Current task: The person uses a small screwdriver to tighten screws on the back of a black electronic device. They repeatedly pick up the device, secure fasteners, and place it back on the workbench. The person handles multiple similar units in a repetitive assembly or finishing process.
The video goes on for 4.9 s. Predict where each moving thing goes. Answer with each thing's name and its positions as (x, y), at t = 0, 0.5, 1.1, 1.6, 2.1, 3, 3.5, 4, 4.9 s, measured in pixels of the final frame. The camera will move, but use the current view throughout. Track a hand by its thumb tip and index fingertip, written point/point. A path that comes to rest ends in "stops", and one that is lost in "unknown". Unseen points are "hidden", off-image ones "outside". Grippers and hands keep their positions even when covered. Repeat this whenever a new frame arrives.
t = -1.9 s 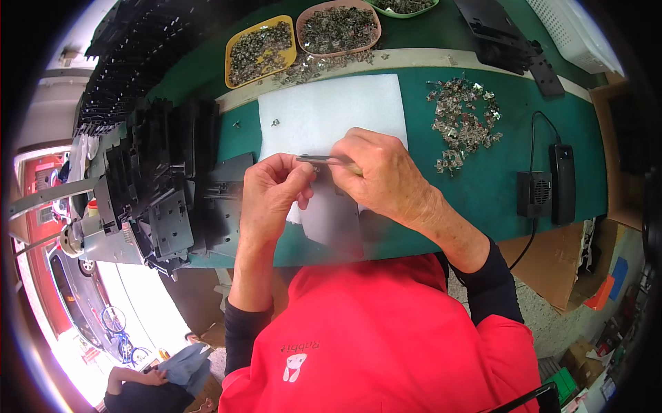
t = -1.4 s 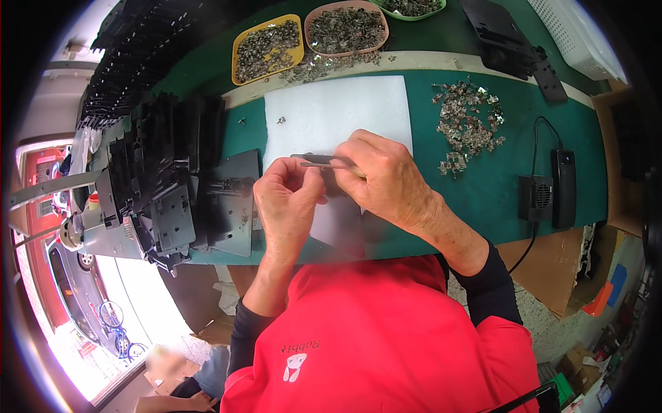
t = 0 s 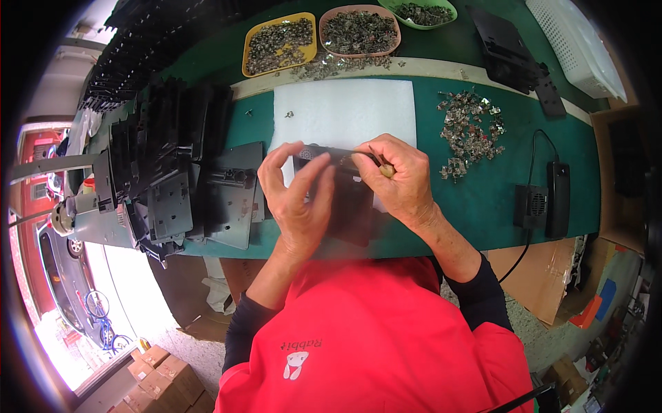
small screwdriver with yellow handle: (382, 165) (382, 166) (375, 158) (371, 176) (361, 179) (358, 180) (385, 166) (362, 161) (357, 163)
left hand: (326, 171)/(325, 158) (341, 164)/(336, 160) (331, 169)/(324, 159) (315, 168)/(316, 164) (312, 164)/(303, 159) (319, 167)/(314, 162) (328, 170)/(317, 149) (330, 157)/(326, 148) (327, 156)/(325, 149)
right hand: (358, 160)/(359, 152) (358, 156)/(359, 152) (356, 164)/(354, 150) (353, 169)/(350, 158) (350, 171)/(344, 158) (345, 176)/(340, 160) (352, 169)/(349, 157) (376, 167)/(361, 155) (383, 177)/(356, 158)

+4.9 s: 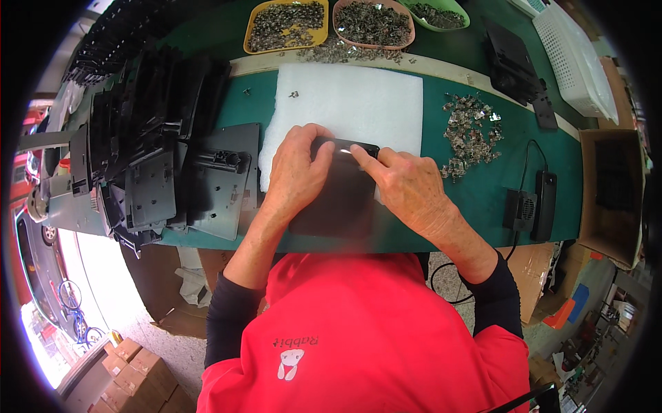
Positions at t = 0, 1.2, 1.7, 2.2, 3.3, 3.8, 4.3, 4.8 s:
small screwdriver with yellow handle: (358, 155) (393, 155) (406, 150) (408, 151) (394, 147) (399, 129) (386, 152) (377, 153)
black plastic device panel: (336, 189) (346, 183) (344, 173) (343, 169) (343, 173) stops
left hand: (327, 145)/(324, 137) (349, 138)/(342, 130) (270, 48)/(266, 46) (276, 38)/(271, 37) (340, 140)/(341, 142) (323, 145)/(320, 149) (320, 136)/(314, 136) (317, 138)/(312, 137)
right hand: (384, 171)/(358, 149) (379, 161)/(384, 151) (391, 156)/(397, 153) (392, 154)/(401, 155) (375, 149)/(375, 143) (387, 142)/(390, 134) (382, 155)/(388, 156) (378, 159)/(386, 161)

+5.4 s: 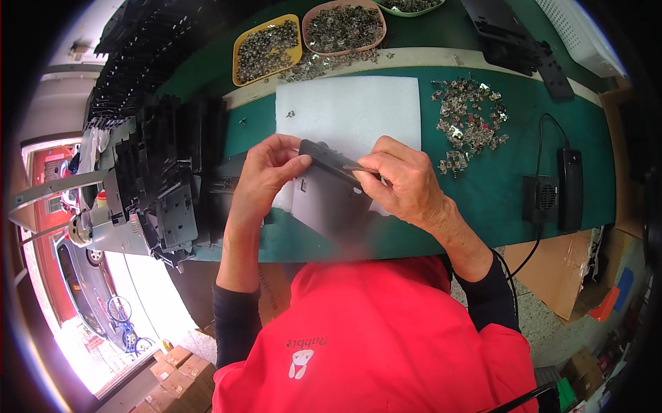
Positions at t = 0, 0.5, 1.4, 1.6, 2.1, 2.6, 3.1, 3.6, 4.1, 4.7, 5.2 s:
small screwdriver with yellow handle: (368, 170) (386, 141) (345, 147) (346, 146) (347, 145) (345, 146) (347, 143) hidden hidden (347, 140) (344, 143)
black plastic device panel: (333, 191) (342, 185) (342, 186) (341, 185) (342, 185) (347, 186) (342, 186) stops
left hand: (311, 157)/(308, 151) (328, 147)/(326, 142) (328, 150)/(330, 142) (326, 152)/(332, 144) (329, 149)/(335, 140) (331, 150)/(337, 141) (326, 147)/(333, 143) stops
right hand: (362, 172)/(366, 168) (388, 155)/(383, 141) (372, 167)/(347, 138) (376, 165)/(349, 138) (377, 165)/(351, 138) (371, 162)/(360, 144) (377, 156)/(353, 130) (364, 164)/(357, 151) (360, 157)/(359, 142) (370, 154)/(366, 143) (365, 159)/(363, 149)

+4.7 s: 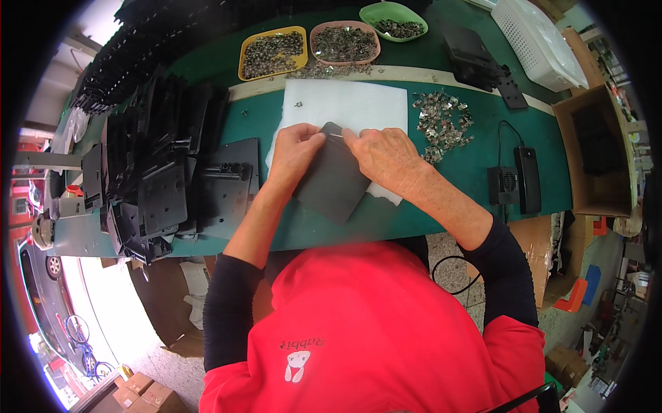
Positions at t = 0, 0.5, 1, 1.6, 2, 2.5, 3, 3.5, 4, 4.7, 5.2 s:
small screwdriver with yellow handle: (342, 136) (340, 139) (372, 129) (412, 119) (403, 126) (359, 162) (358, 166) (358, 165) (399, 111) (376, 98) (364, 70)
black plastic device panel: (333, 174) (332, 176) (334, 177) (332, 148) (322, 141) stops
left hand: (322, 137)/(325, 137) (320, 140)/(328, 135) (325, 140)/(330, 135) (303, 118)/(299, 110) (346, 183)/(349, 170) (343, 170)/(341, 154) (345, 171)/(343, 161) (345, 170)/(342, 157) (356, 171)/(355, 160) (354, 173)/(354, 162) (360, 172)/(356, 166)
right hand: (363, 149)/(359, 140) (357, 153)/(356, 145) (351, 158)/(350, 157) (409, 124)/(406, 124) (407, 132)/(400, 139) (367, 167)/(375, 169) (373, 178)/(375, 176) (373, 171)/(376, 169) (374, 105)/(381, 136) (352, 85)/(359, 116) (350, 53)/(363, 87)

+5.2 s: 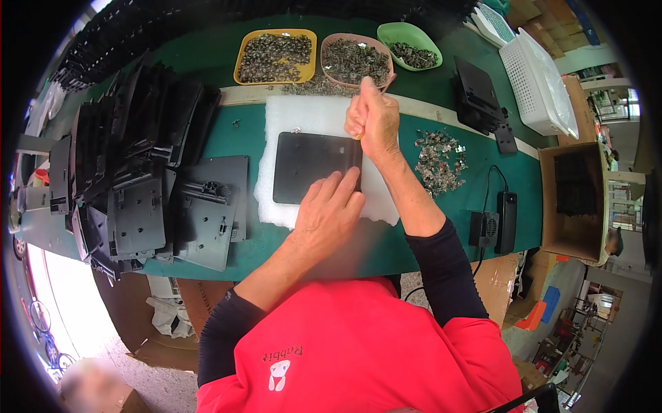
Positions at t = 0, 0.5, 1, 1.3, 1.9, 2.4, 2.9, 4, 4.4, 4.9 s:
small screwdriver with yellow handle: (379, 99) (423, 102) (396, 104) (394, 143) (446, 166) (470, 108) hidden (545, 144) (536, 128) (520, 107)
black plastic device panel: (317, 168) (319, 163) (316, 170) (352, 143) (421, 115) (484, 89) (471, 92) (479, 94) hidden hidden
black plastic device panel: (505, 137) (505, 137) (505, 137) (505, 137) (505, 137) (505, 137) (494, 128) (523, 131) (509, 104) (488, 83)
left hand: (353, 206)/(351, 200) (354, 203)/(354, 195) (346, 204)/(345, 199) (342, 181)/(339, 177) (346, 96)/(370, 88) (395, 114)/(391, 115) (454, 80)/(439, 72) (464, 70)/(450, 63) (487, 77)/(483, 83) (473, 70)/(463, 68)
right hand: (367, 77)/(373, 117) (412, 81)/(406, 120) (386, 88)/(379, 124) (373, 135)/(361, 144) (441, 138)/(434, 134) (482, 108)/(484, 106) (496, 138)/(506, 144) (530, 139)/(532, 144) (527, 119)/(533, 114) (503, 102)/(499, 103)

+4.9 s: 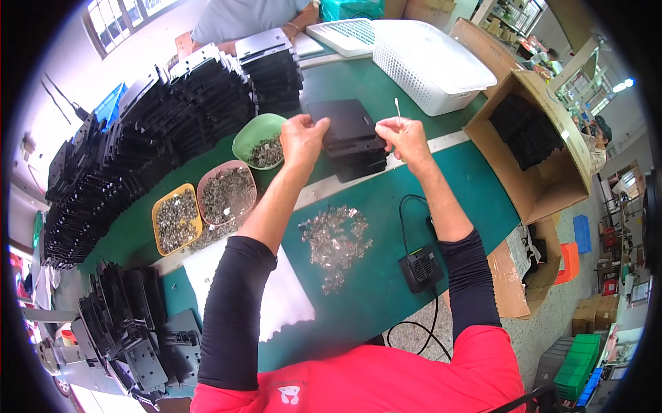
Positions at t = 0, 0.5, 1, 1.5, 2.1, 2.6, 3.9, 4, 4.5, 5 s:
small screwdriver with yellow handle: (398, 116) (409, 112) (306, 206) (252, 265) (276, 206) (309, 215) (298, 263) (294, 271) (285, 290) (286, 259)
black plastic device panel: (181, 351) (181, 351) (181, 351) (185, 349) (196, 347) (233, 305) (266, 321) stops
left hand: (327, 120)/(321, 123) (329, 128)/(313, 129) (294, 248)/(285, 245) (198, 335)/(190, 324) (189, 328)/(182, 320) (195, 292)/(205, 284) (267, 299)/(251, 285) stops
right hand: (376, 127)/(376, 128) (391, 120)/(392, 122) (302, 220)/(305, 216) (252, 276)/(257, 267) (278, 218)/(280, 213) (312, 224)/(316, 217) (279, 272)/(281, 267) (278, 275)/(278, 268) (278, 279)/(273, 276) (272, 274)/(278, 271)

